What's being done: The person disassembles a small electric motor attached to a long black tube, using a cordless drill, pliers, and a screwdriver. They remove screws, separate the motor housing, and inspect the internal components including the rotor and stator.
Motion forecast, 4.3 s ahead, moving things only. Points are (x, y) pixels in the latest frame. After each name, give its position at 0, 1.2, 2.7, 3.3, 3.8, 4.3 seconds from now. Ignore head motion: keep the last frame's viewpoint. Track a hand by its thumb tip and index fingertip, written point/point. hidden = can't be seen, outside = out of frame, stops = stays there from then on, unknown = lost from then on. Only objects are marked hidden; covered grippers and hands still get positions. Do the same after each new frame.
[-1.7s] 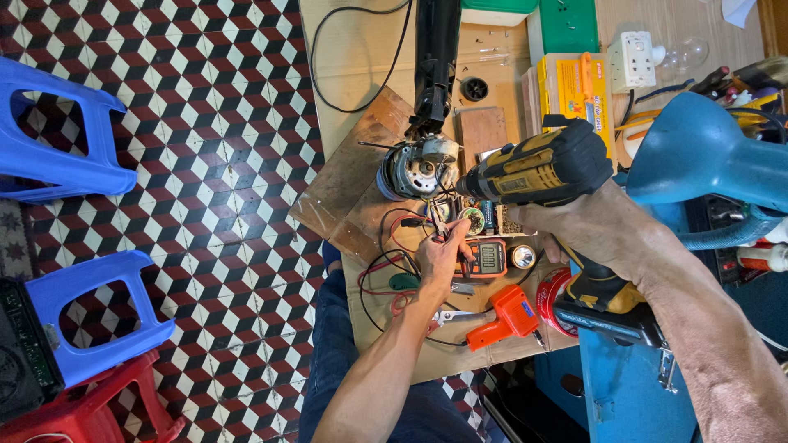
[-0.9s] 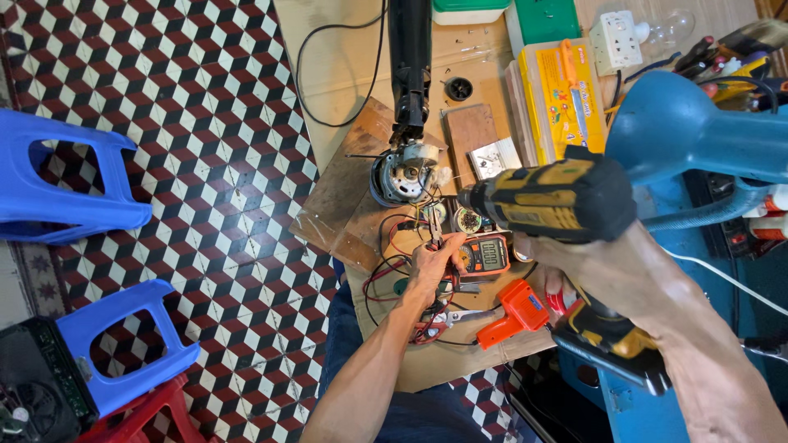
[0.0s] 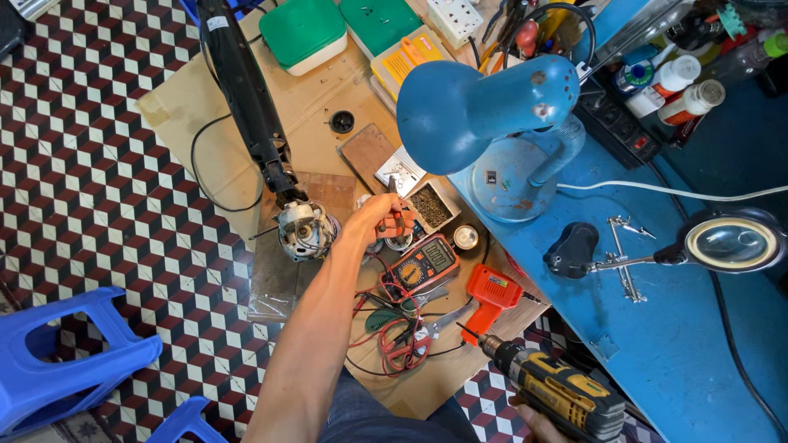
yellow and black cordless drill: (560, 391) (522, 355) (670, 307) (642, 353) stops
red-handled needle-nose pliers: (395, 209) (369, 318) (402, 354) (265, 296) (278, 270) (282, 259)
left hand: (397, 206)/(406, 204) (380, 322)/(380, 314) (408, 346)/(410, 348) (264, 271)/(275, 270) (287, 242)/(295, 250) (289, 236)/(297, 248)
right hand: (523, 407)/(535, 383) (511, 351)/(499, 340) (694, 365)/(699, 359) (338, 246)/(334, 238) (336, 251)/(332, 237) (339, 224)/(342, 219)

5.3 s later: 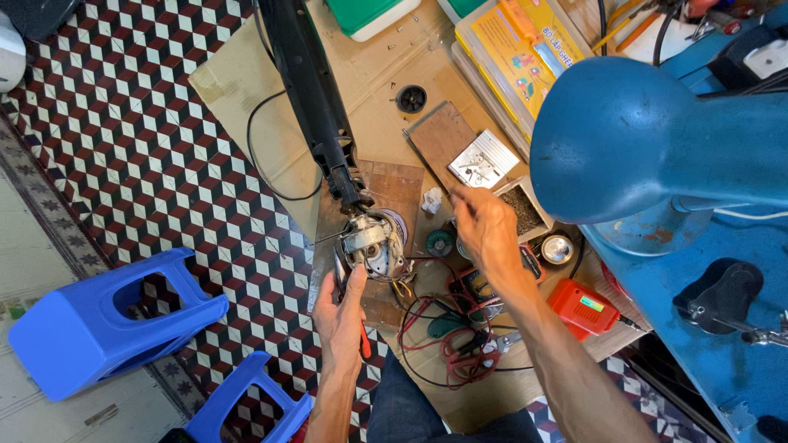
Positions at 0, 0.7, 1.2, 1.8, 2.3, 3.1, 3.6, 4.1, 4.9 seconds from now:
yellow and black cordless drill: hidden outside outside outside outside outside (243, 303) (275, 283) (291, 288)
red-handled needle-nose pliers: (347, 289) (314, 331) (309, 352) (254, 291) (244, 229) (367, 113) (407, 137) (405, 147) (401, 173)
left hand: (358, 270)/(361, 268) (308, 287)/(313, 290) (302, 341)/(302, 320) (254, 288)/(276, 258) (249, 249)/(258, 254) (351, 117)/(392, 120) (403, 124)/(425, 150) (417, 140)/(423, 168) (413, 169)/(403, 187)
right hand: (458, 199)/(454, 188) outside outside outside outside (238, 440)/outside (210, 205)/(254, 222) (258, 191)/(269, 225) (283, 209)/(282, 235)

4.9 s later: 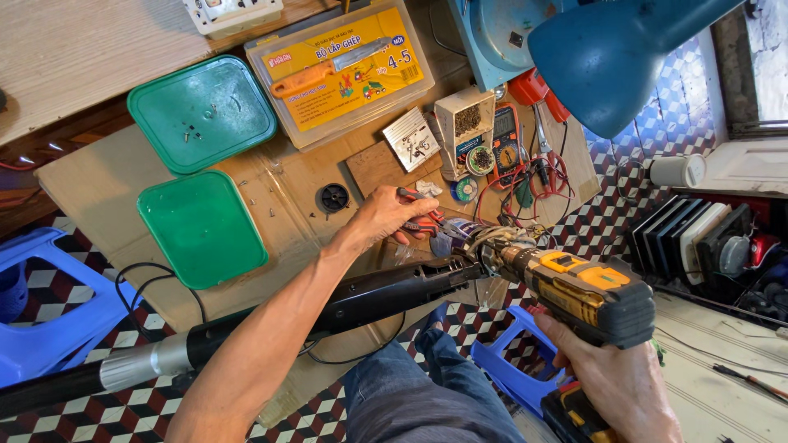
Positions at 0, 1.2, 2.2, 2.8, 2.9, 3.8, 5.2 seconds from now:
yellow and black cordless drill: (581, 305) (595, 303) (616, 308) (618, 312) (613, 311) (613, 314) (619, 316)
left hand: (434, 203)/(433, 212) (437, 203)/(435, 209) (430, 202)/(435, 209) (439, 196)/(442, 203) (439, 186)/(443, 203) (427, 186)/(437, 205) (427, 188)/(436, 203)
right hand: (538, 318)/(547, 317) (549, 325)/(562, 314) (570, 331)/(584, 311) (573, 335)/(586, 320) (567, 334)/(581, 322) (563, 343)/(579, 320) (569, 344)/(590, 327)

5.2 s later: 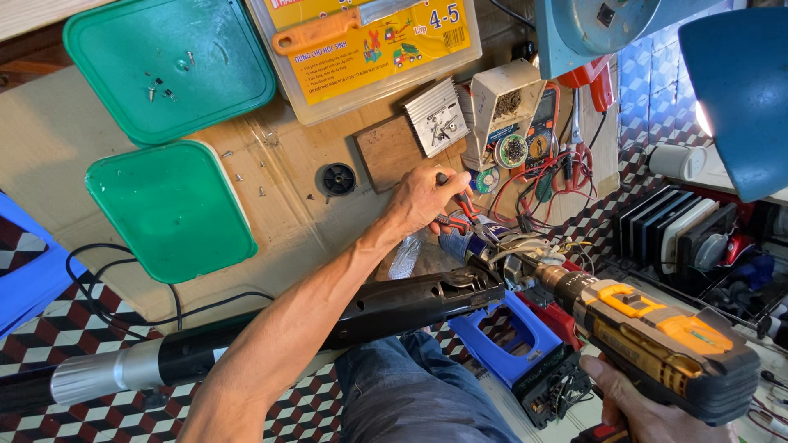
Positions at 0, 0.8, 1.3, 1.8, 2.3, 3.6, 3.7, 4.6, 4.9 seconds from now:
yellow and black cordless drill: (649, 348) (643, 343) (641, 372) (660, 397) (663, 402) (615, 154) (613, 149) (724, 70) outside
red-handled needle-nose pliers: (465, 214) (458, 202) (406, 127) (405, 108) (392, 105) (566, 215) (560, 210) (590, 156) (694, 97)
left hand: (466, 177)/(469, 193) (457, 164)/(461, 179) (387, 84)/(393, 105) (402, 81)/(392, 83) (385, 80)/(376, 76) (557, 226)/(545, 211) (554, 221)/(541, 207) (582, 170)/(570, 151) (698, 118)/(671, 94)
right hand: (590, 368)/(613, 352) (579, 362)/(596, 342) (577, 373)/(599, 338) (580, 380)/(597, 348) (596, 380)/(606, 351) (606, 145)/(590, 135) (603, 140)/(588, 133) (690, 74)/(692, 65) outside

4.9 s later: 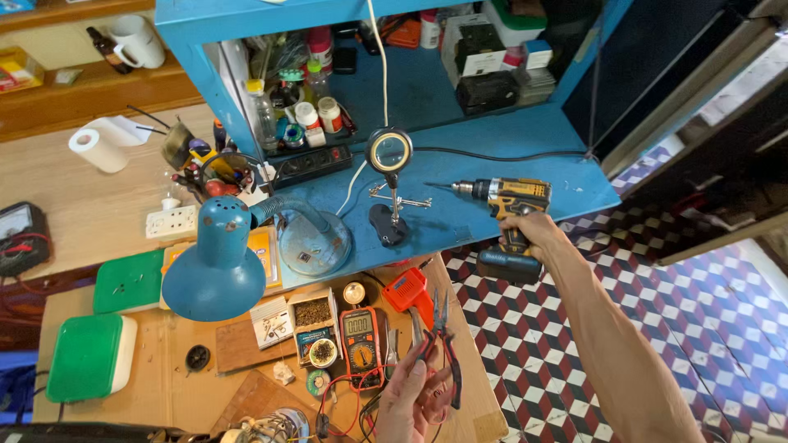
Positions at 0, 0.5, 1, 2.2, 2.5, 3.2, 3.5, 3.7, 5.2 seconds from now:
yellow and black cordless drill: (513, 215) (437, 213) stops
red-handled needle-nose pliers: (440, 348) (431, 316) (417, 350) (368, 371) stops
electric fan motor on a long black tube: (265, 432) (265, 432) (265, 432) outside outside outside outside outside outside
left hand: (419, 363)/(423, 347) (418, 346)/(420, 325) outside (216, 414)/(228, 410) (221, 424)/(239, 418) (225, 422)/(239, 415) (220, 433)/(238, 417) (221, 432)/(236, 417) (217, 425)/(223, 422)
right hand: (502, 223)/(504, 220) (478, 288)/(467, 282) (419, 365)/(420, 357) outside/(212, 417) outside/(220, 417) outside/(209, 422) outside/(210, 422) outside/(208, 424) outside/(205, 422)

